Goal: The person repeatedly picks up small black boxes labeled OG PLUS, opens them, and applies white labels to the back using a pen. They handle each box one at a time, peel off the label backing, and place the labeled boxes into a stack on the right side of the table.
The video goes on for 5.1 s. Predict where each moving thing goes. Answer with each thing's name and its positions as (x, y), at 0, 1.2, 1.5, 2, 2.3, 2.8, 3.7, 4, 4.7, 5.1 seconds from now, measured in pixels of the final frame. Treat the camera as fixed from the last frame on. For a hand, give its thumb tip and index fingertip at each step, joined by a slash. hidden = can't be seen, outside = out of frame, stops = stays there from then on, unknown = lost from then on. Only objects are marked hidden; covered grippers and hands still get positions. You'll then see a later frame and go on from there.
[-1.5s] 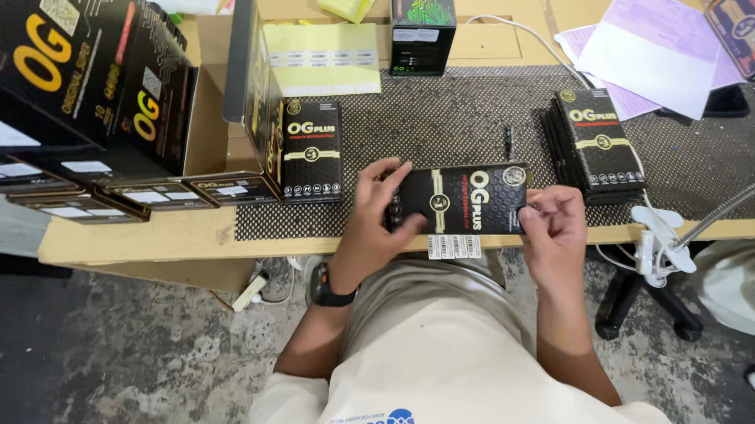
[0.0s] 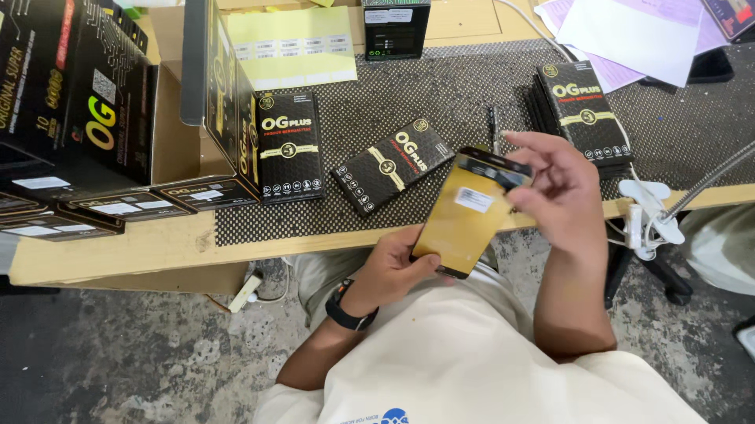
phone screen with yellow back: (470, 213) (449, 241) (448, 244) (454, 241) (463, 242) (468, 242) (455, 227) (405, 169) (404, 169) (455, 186)
left hand: (444, 265)/(452, 234) (432, 285)/(435, 283) (433, 288)/(435, 287) (439, 285)/(438, 284) (443, 286)/(449, 284) (442, 291)/(449, 285) (434, 278)/(441, 277) (400, 224)/(408, 196) (397, 229)/(395, 187) (442, 245)/(442, 205)
right hand: (502, 194)/(512, 139) (483, 232)/(490, 223) (483, 234)/(492, 230) (502, 234)/(506, 220) (497, 203)/(513, 186) (502, 180)/(529, 149) (510, 153)/(524, 128) (442, 214)/(476, 134) (448, 215)/(451, 184) (451, 233)/(456, 196)

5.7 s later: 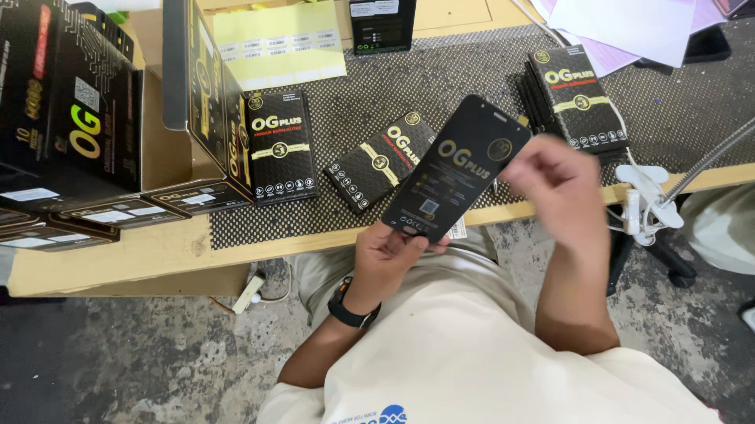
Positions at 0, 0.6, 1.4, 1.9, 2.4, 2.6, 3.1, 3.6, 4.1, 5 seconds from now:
phone screen with yellow back: (455, 171) (466, 180) (414, 151) (432, 162) (455, 181) (459, 183) (453, 192) (453, 188) (441, 180) (439, 181)
clear OG PLUS protective film: (455, 171) (466, 180) (411, 183) (457, 247) (474, 251) (473, 256) (463, 265) (456, 252) (449, 223) (442, 180)
left hand: (427, 242)/(424, 225) (429, 239)/(437, 221) (417, 225)/(410, 220) (415, 241)/(408, 212) (400, 233)/(406, 196) (398, 230)/(405, 190) (388, 238)/(397, 201) (388, 222)/(398, 194) (385, 214)/(389, 184) (385, 212)/(392, 186)
right hand: (506, 164)/(505, 155) (544, 144)/(544, 135) (423, 220)/(429, 222) (533, 256)/(534, 252) (549, 231)/(546, 229) (548, 235)/(545, 234) (543, 249)/(539, 246) (535, 243)/(534, 239) (514, 220)/(517, 215) (517, 196)/(522, 194)

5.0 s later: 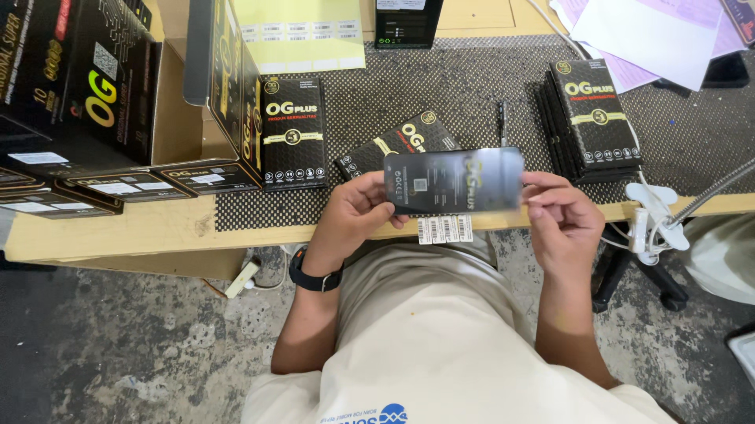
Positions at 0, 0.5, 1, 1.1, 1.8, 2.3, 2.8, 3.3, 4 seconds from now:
phone screen with yellow back: (453, 181) (455, 191) (450, 194) (449, 194) (447, 207) (447, 208) (450, 211) (453, 217) (437, 168)
clear OG PLUS protective film: (455, 180) (457, 192) (450, 195) (449, 193) (447, 202) (447, 199) (452, 194) (457, 201) (439, 165)
left hand: (395, 207)/(405, 182) (395, 212)/(406, 184) (395, 200)/(403, 183) (395, 200)/(402, 182) (398, 197)/(412, 187) (387, 195)/(399, 188) (389, 203)/(399, 201) (398, 208)/(406, 212) (385, 189)/(396, 177)
right hand: (530, 203)/(535, 202) (526, 206)/(531, 203) (517, 219)/(518, 215) (519, 214)/(517, 212) (519, 208)/(520, 205) (522, 196)/(522, 197) (530, 186)/(529, 186) (537, 179)/(538, 177) (554, 195)/(551, 199)

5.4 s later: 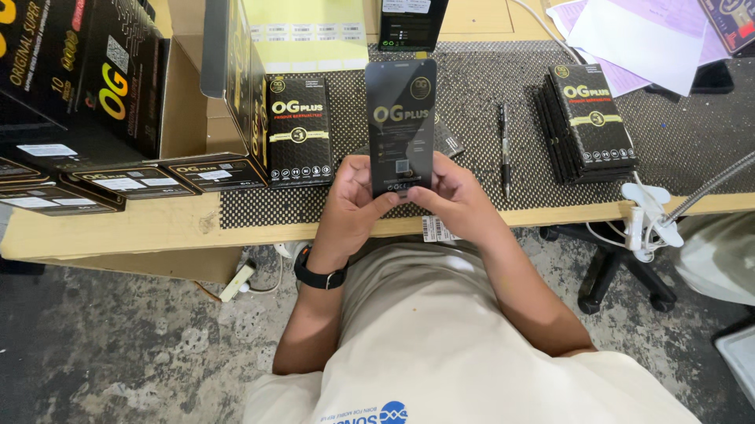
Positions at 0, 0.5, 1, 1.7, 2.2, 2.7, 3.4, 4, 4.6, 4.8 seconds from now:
phone screen with yellow back: (401, 130) (403, 132) (407, 135) (430, 138) (372, 143) (402, 168) (405, 173) (402, 170) (399, 168) (390, 166)
clear OG PLUS protective film: (401, 127) (403, 130) (407, 134) (430, 137) hidden hidden hidden hidden hidden hidden
left hand: (396, 193)/(380, 166) (403, 199)/(384, 167) (405, 204)/(388, 171) (397, 189)/(381, 152) (389, 189)/(381, 144) (395, 199)/(402, 171) (407, 207)/(415, 171) (399, 194)/(408, 158) (393, 196)/(394, 156) (356, 189)/(364, 161)
right hand: (411, 190)/(404, 168) (409, 176)/(402, 157) (427, 165)/(413, 165) (430, 180)/(423, 164) (378, 214)/(386, 160) (427, 184)/(428, 145) (428, 158)/(432, 146) (422, 156)/(428, 146) (419, 161)/(422, 154) (410, 175)/(420, 170)

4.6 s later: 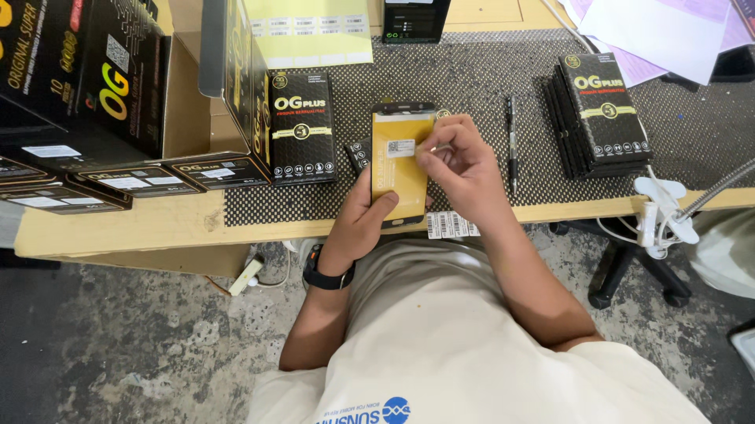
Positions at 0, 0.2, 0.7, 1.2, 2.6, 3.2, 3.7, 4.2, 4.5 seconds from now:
white barcode label: (473, 226) (473, 226) (473, 226) (473, 226) (407, 173) (410, 180) (400, 176) stops
left hand: (395, 192)/(396, 152) (358, 186)/(366, 157) (403, 199)/(394, 155) (405, 204)/(396, 160) (391, 198)/(395, 157) (404, 208)/(408, 171) (380, 193)/(380, 151) stops
right hand: (421, 156)/(425, 149) (412, 171)/(423, 166) (456, 217)/(460, 201) (507, 252)/(483, 229) (406, 171)/(442, 160) (420, 172)/(446, 117) (418, 238)/(405, 203) (430, 237)/(404, 187) (435, 228)/(408, 164)

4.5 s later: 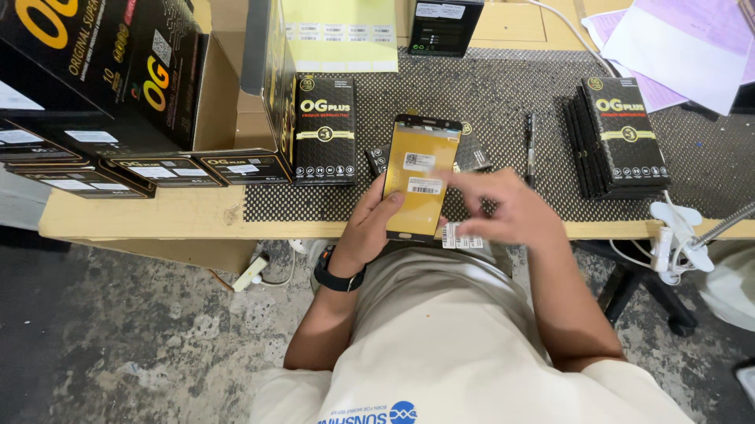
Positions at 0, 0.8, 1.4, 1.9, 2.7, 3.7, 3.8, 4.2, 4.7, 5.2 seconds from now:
black OG PLUS box: (467, 155) (467, 155) (467, 155) (467, 155) (451, 187) (495, 204) (488, 205) (483, 191) (651, 125) (630, 127)
phone screen with yellow back: (421, 178) (429, 180) (470, 171) (553, 185) (571, 184) (534, 211) (528, 212) hidden hidden hidden
clear OG PLUS protective film: hidden hidden hidden (553, 185) (571, 184) hidden hidden hidden hidden hidden
black OG PLUS box: (324, 128) (324, 128) (324, 128) (324, 128) (324, 128) (324, 128) (324, 128) (324, 128) (330, 130) (346, 153)
left hand: (398, 192)/(405, 161) (411, 198)/(426, 168) (453, 207)/(468, 162) (536, 238)/(537, 150) (472, 221)/(466, 163) (505, 238)/(480, 165) (502, 239)/(468, 164) (512, 268)/(438, 141) (388, 193)/(357, 145) (382, 182)/(355, 151)
right hand: (454, 235)/(431, 170) (472, 218)/(454, 151) (494, 195)/(521, 131) (593, 190)/(593, 184) (621, 194)/(616, 185) (526, 247)/(530, 193) (531, 253)/(532, 196) (481, 243)/(480, 212) (695, 152)/(677, 117) (687, 150)/(676, 109)

